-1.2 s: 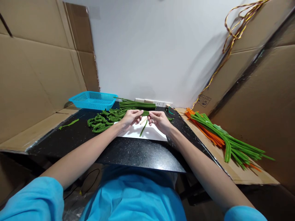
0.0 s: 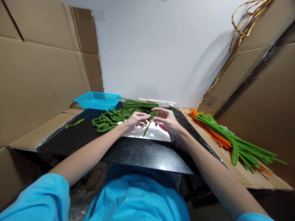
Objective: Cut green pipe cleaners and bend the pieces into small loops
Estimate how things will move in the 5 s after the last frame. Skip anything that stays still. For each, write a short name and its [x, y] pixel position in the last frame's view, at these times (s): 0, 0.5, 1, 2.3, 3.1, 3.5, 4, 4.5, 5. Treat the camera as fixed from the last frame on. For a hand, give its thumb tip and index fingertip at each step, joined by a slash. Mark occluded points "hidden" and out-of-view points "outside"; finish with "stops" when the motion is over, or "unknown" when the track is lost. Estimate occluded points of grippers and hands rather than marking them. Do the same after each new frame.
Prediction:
left hand: [151, 117]/[151, 120] [153, 121]/[149, 124] [153, 124]/[152, 126] [154, 123]/[150, 124] [152, 118]/[152, 119] [153, 119]/[150, 118] [153, 118]/[150, 117] [152, 122]/[150, 122] [152, 119]/[150, 119]
right hand: [153, 119]/[151, 111] [152, 117]/[150, 113] [152, 120]/[150, 120] [154, 120]/[151, 118] [151, 115]/[151, 117] [150, 118]/[152, 117] [153, 115]/[151, 114] [152, 120]/[149, 119] [150, 118]/[149, 117]

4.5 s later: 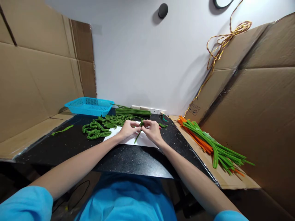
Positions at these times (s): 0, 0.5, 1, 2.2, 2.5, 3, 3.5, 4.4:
right hand: [143, 126]/[140, 125] [141, 125]/[141, 123] [143, 122]/[144, 121] [147, 122]/[145, 120] [148, 123]/[144, 122] [147, 123]/[144, 122] [142, 123]/[142, 127] [145, 123]/[146, 125]

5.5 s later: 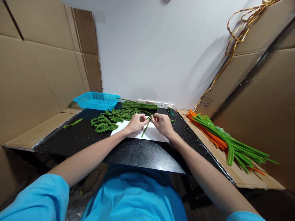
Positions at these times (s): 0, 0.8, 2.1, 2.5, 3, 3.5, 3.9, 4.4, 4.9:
green pipe cleaner leaf of small loops: [150, 117] [149, 116] [152, 113] [151, 114] [153, 115] [151, 115] [150, 114] [146, 110] [135, 107]
left hand: [150, 120]/[146, 123] [150, 118]/[148, 120] [147, 114]/[147, 117] [149, 115]/[149, 114] [153, 119]/[153, 122] [153, 117]/[149, 121] [150, 115]/[146, 119] [145, 114]/[144, 114] [137, 111]/[136, 110]
right hand: [152, 117]/[155, 122] [151, 117]/[156, 123] [156, 114]/[155, 114] [153, 115]/[150, 114] [155, 115]/[152, 116] [153, 114]/[154, 123] [153, 115]/[154, 123] [157, 117]/[155, 117] [154, 119]/[157, 119]

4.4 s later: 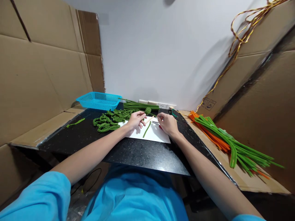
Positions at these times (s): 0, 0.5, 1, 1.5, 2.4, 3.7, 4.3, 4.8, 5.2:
green pipe cleaner leaf of small loops: [148, 110] [137, 108] hidden hidden hidden hidden hidden hidden hidden
short green pipe cleaner piece: [147, 130] [147, 130] [147, 130] [147, 130] [150, 119] [149, 121] stops
left hand: [147, 114]/[146, 115] [139, 111]/[138, 110] [128, 102]/[131, 103] [129, 105]/[119, 102] [153, 120]/[153, 120] [154, 121]/[155, 121] [153, 119]/[154, 122] [151, 118]/[151, 122] [153, 119]/[152, 123]
right hand: [159, 118]/[157, 118] [155, 120]/[158, 120] [154, 123]/[158, 120] [151, 126]/[149, 126] [156, 116]/[153, 109] [156, 111]/[155, 119] [156, 116]/[155, 119] [159, 113]/[158, 115] [155, 114]/[154, 117]

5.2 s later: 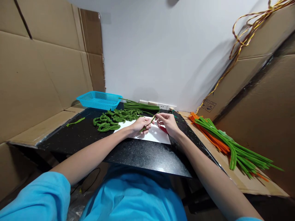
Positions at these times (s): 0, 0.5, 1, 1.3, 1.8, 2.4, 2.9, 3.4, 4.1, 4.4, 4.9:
short green pipe cleaner piece: [150, 122] [150, 120] [151, 119] [153, 120] [152, 117] [152, 117] [152, 117] [152, 117] [151, 116] [151, 116] [150, 120]
left hand: [154, 120]/[153, 123] [153, 118]/[151, 122] [153, 118]/[153, 121] [155, 120]/[154, 123] [153, 117]/[151, 120] [152, 119]/[151, 121] [151, 118]/[151, 120] [150, 118]/[150, 120] [150, 116]/[148, 121] [150, 115]/[148, 121] [151, 117]/[151, 122]
right hand: [156, 115]/[155, 118] [155, 116]/[153, 119] [161, 112]/[159, 115] [159, 112]/[159, 119] [159, 111]/[159, 118] [159, 112]/[159, 116] [176, 115]/[174, 116] [179, 118]/[179, 118] [178, 115]/[177, 118] [186, 112]/[183, 111] [156, 120]/[154, 112]

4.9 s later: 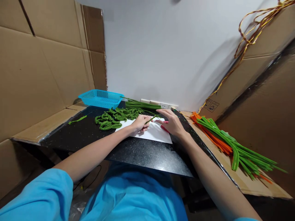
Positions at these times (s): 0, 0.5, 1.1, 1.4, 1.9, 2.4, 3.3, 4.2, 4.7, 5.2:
short green pipe cleaner piece: [152, 119] [155, 117] [156, 115] [156, 116] [156, 119] [155, 124] [156, 123] [156, 123] [155, 123] [154, 117]
left hand: [153, 116]/[153, 121] [153, 115]/[154, 122] [152, 115]/[152, 120] [152, 118]/[153, 121] [153, 118]/[152, 123] [157, 124]/[157, 125] [159, 124]/[158, 127] [159, 127]/[158, 128] [158, 128]/[154, 124] [158, 124]/[155, 125]
right hand: [159, 119]/[156, 112] [165, 116]/[162, 117] [172, 112]/[170, 113] [161, 117]/[158, 111] [157, 119]/[157, 120] [157, 119]/[155, 118] [157, 119]/[155, 119] [157, 121]/[154, 118] [157, 120]/[154, 122] [157, 118]/[154, 117]

